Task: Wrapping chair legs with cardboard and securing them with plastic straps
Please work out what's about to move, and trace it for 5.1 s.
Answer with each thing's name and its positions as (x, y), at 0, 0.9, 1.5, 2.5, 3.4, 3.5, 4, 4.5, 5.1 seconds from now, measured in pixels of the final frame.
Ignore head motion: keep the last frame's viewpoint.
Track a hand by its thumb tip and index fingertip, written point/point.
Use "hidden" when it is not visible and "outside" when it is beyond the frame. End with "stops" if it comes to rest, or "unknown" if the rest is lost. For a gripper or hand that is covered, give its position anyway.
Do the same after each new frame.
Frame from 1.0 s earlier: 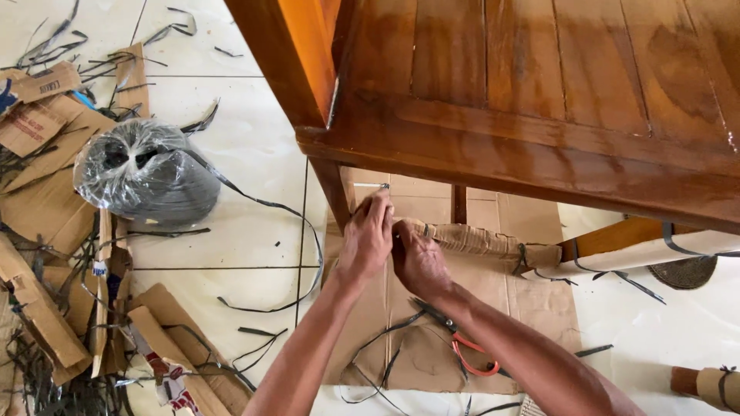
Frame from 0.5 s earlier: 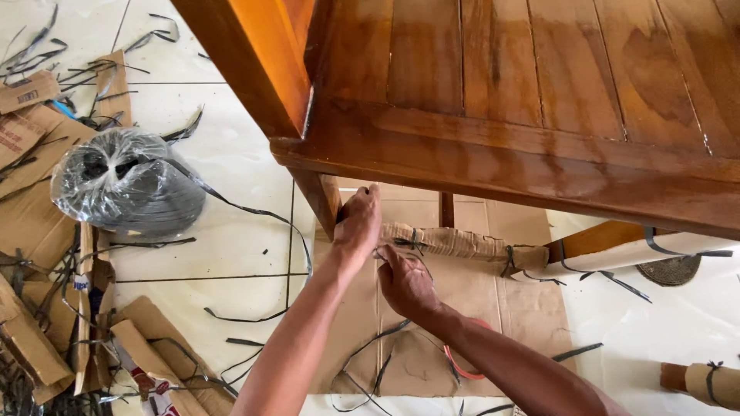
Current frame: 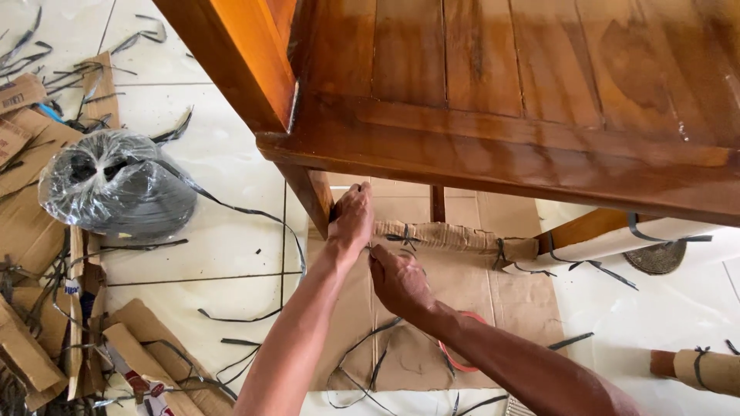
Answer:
black plastic strap: (371, 247) (369, 253) (366, 251) (355, 244) (355, 243) (354, 243) (356, 238) (360, 237) (368, 251)
left hand: (365, 204)/(370, 195) (373, 198)/(374, 202) (343, 238)/(350, 241) (355, 232)/(356, 233) (354, 237)/(354, 228) (354, 235)/(354, 227) (353, 242)/(353, 236) (354, 239)/(353, 238) (350, 230)/(351, 228)
right hand: (372, 260)/(372, 260) (371, 265)/(367, 261) (379, 245)/(384, 250) (366, 234)/(368, 232) (358, 237)/(354, 232) (359, 238)/(355, 232) (362, 239)/(360, 233) (366, 242)/(364, 238) (383, 258)/(380, 258)

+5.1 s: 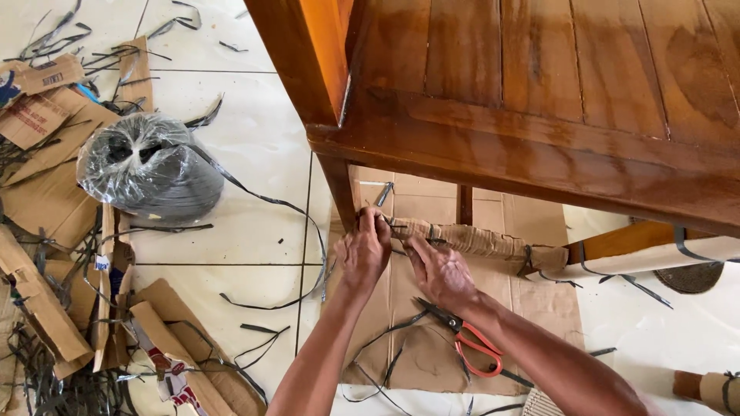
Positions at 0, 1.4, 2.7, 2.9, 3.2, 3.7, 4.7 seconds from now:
red-handled scissors: (460, 332) (464, 329) (452, 300) (443, 289) (434, 277) (432, 272) (459, 324)
black plastic strap: (397, 243) (399, 264) (393, 263) (395, 264) (394, 264) (399, 266) (408, 263)
left hand: (379, 220)/(380, 218) (393, 251)/(395, 251) (387, 247)/(392, 249) (392, 248)/(394, 250) (388, 249)/(392, 250) (389, 251)/(392, 251) (387, 268)/(391, 269)
right hand: (411, 251)/(408, 250) (487, 356)/(479, 324) (457, 312)/(443, 316) (442, 302)/(437, 301) (432, 286)/(434, 290) (440, 280)/(436, 275) (461, 335)/(461, 325)

